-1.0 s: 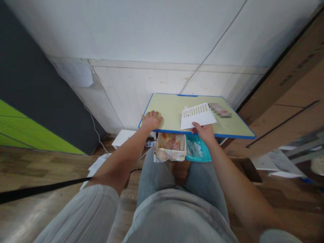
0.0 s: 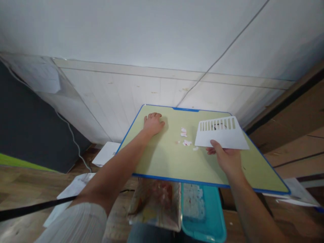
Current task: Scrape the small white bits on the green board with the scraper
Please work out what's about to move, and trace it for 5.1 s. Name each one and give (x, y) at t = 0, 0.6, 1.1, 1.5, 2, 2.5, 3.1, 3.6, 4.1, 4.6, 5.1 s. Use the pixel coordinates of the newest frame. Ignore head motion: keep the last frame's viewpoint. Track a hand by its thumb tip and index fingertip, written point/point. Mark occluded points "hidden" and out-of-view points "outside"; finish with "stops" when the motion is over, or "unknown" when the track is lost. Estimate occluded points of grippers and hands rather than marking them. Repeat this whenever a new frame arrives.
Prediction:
white slotted plastic scraper: (221, 133) (225, 146) (225, 157) (230, 163) (221, 131) (224, 144) (222, 156) (209, 132) (222, 153) (226, 156) (225, 147)
small white paper scrap: (195, 148) (195, 148) (195, 176) (202, 184) hidden hidden hidden hidden hidden hidden hidden
small white paper scrap: hidden hidden hidden hidden hidden (194, 158) (201, 184) hidden hidden hidden hidden
small white paper scrap: hidden hidden hidden hidden hidden hidden hidden hidden (195, 173) (198, 179) hidden
right hand: (210, 140)/(212, 143) (214, 151)/(215, 161) (214, 162)/(219, 178) (221, 168)/(227, 183) (209, 139)/(212, 143) (212, 150)/(216, 157) (215, 163)/(221, 169) (197, 139)/(201, 145) (211, 161)/(218, 172) (216, 166)/(222, 172) (213, 154)/(218, 159)

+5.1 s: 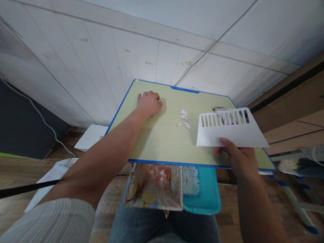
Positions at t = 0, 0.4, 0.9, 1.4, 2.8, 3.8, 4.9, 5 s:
white slotted plastic scraper: (230, 130) (220, 116) (220, 117) (226, 124) (238, 131) (238, 143) (241, 145) (241, 145)
small white paper scrap: (188, 126) (188, 126) (188, 130) (191, 135) (200, 137) (203, 164) hidden hidden
tiny white paper fleck: hidden hidden hidden hidden (201, 127) (201, 127) (204, 153) (204, 156)
left hand: (160, 103)/(160, 101) (159, 103)/(160, 101) (159, 103)/(160, 101) (159, 103)/(159, 101) (159, 103)/(159, 101) (159, 103)/(159, 101) (160, 105)/(158, 102) (163, 114)/(162, 108)
right hand: (217, 137)/(220, 142) (207, 122)/(209, 126) (208, 125)/(209, 130) (212, 132)/(214, 137) (221, 135)/(222, 139) (226, 152)/(230, 160) (227, 148)/(228, 157) (225, 151)/(227, 161)

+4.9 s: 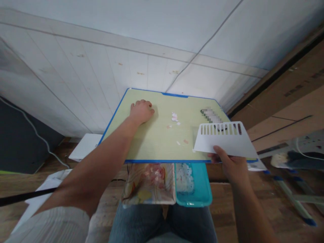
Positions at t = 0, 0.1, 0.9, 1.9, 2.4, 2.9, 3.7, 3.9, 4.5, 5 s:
white slotted plastic scraper: (224, 140) (224, 140) (221, 143) (191, 138) (198, 135) (206, 130) (211, 138) (214, 125) (207, 120) (214, 134)
small white paper scrap: (178, 124) (178, 124) (178, 124) (178, 124) (178, 124) (178, 124) (178, 124) (178, 124) (182, 135) (190, 153)
left hand: (153, 110)/(151, 107) (156, 118)/(155, 112) (156, 146)/(154, 135) (139, 131)/(141, 128) (138, 134)/(141, 130) stops
right hand: (212, 144)/(214, 152) (210, 147)/(214, 156) (213, 148)/(214, 155) (182, 145)/(183, 156) (190, 142)/(191, 149) (195, 137)/(196, 142) (203, 144)/(209, 154) (202, 131)/(204, 134) (196, 129)/(198, 134) (205, 141)/(208, 151)

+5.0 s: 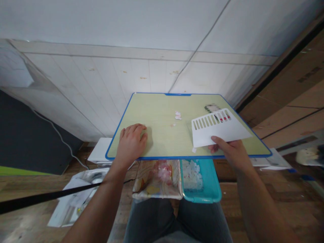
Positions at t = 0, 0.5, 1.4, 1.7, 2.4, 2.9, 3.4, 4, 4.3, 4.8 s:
white slotted plastic scraper: (218, 129) (217, 130) (184, 100) (182, 101) (187, 99) (180, 105) (175, 111) (169, 125) stops
tiny white paper fleck: (174, 125) (174, 125) (173, 121) (172, 122) (170, 126) (169, 128) (169, 138) (169, 152) stops
left hand: (144, 134)/(146, 129) (144, 134)/(146, 129) (152, 108)/(155, 106) stops
right hand: (208, 136)/(213, 146) (210, 136)/(214, 142) (177, 108)/(183, 113) (174, 109)/(181, 117) (179, 109)/(184, 114) (173, 114)/(180, 121) (170, 123)/(179, 129) (168, 138)/(178, 142) stops

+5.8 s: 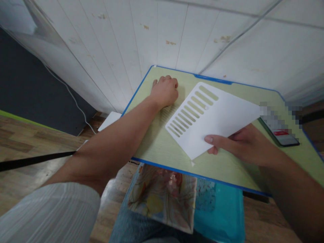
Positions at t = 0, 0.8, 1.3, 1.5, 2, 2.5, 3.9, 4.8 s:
white slotted plastic scraper: (208, 120) (199, 131) (239, 94) (280, 80) (249, 86) (231, 90) (210, 139) (217, 131)
tiny white paper fleck: (193, 163) (194, 176) hidden hidden hidden hidden hidden hidden
small white paper scrap: hidden hidden hidden (206, 115) (206, 115) (199, 118) (227, 178) (230, 197)
right hand: (198, 142)/(212, 149) (195, 153)/(207, 157) (220, 111)/(225, 120) (249, 92)/(252, 98) (228, 98)/(232, 107) (219, 99)/(222, 108) (222, 156)/(219, 150) (227, 144)/(227, 142)

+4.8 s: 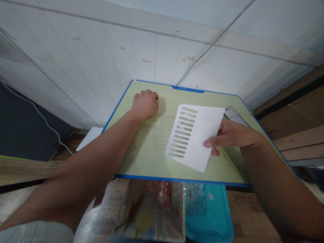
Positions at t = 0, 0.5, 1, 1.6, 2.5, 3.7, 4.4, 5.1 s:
white slotted plastic scraper: (195, 136) (214, 98) (207, 106) (200, 112) (194, 144) (220, 95) (202, 109) (189, 126)
small white paper scrap: (170, 127) (170, 127) (184, 133) (183, 145) (202, 181) hidden hidden hidden
right hand: (203, 147)/(205, 145) (198, 112)/(206, 115) (195, 117)/(205, 126) (193, 126)/(206, 137) (202, 158)/(204, 154) (201, 108)/(208, 113) (194, 121)/(202, 127) (187, 139)/(199, 142)

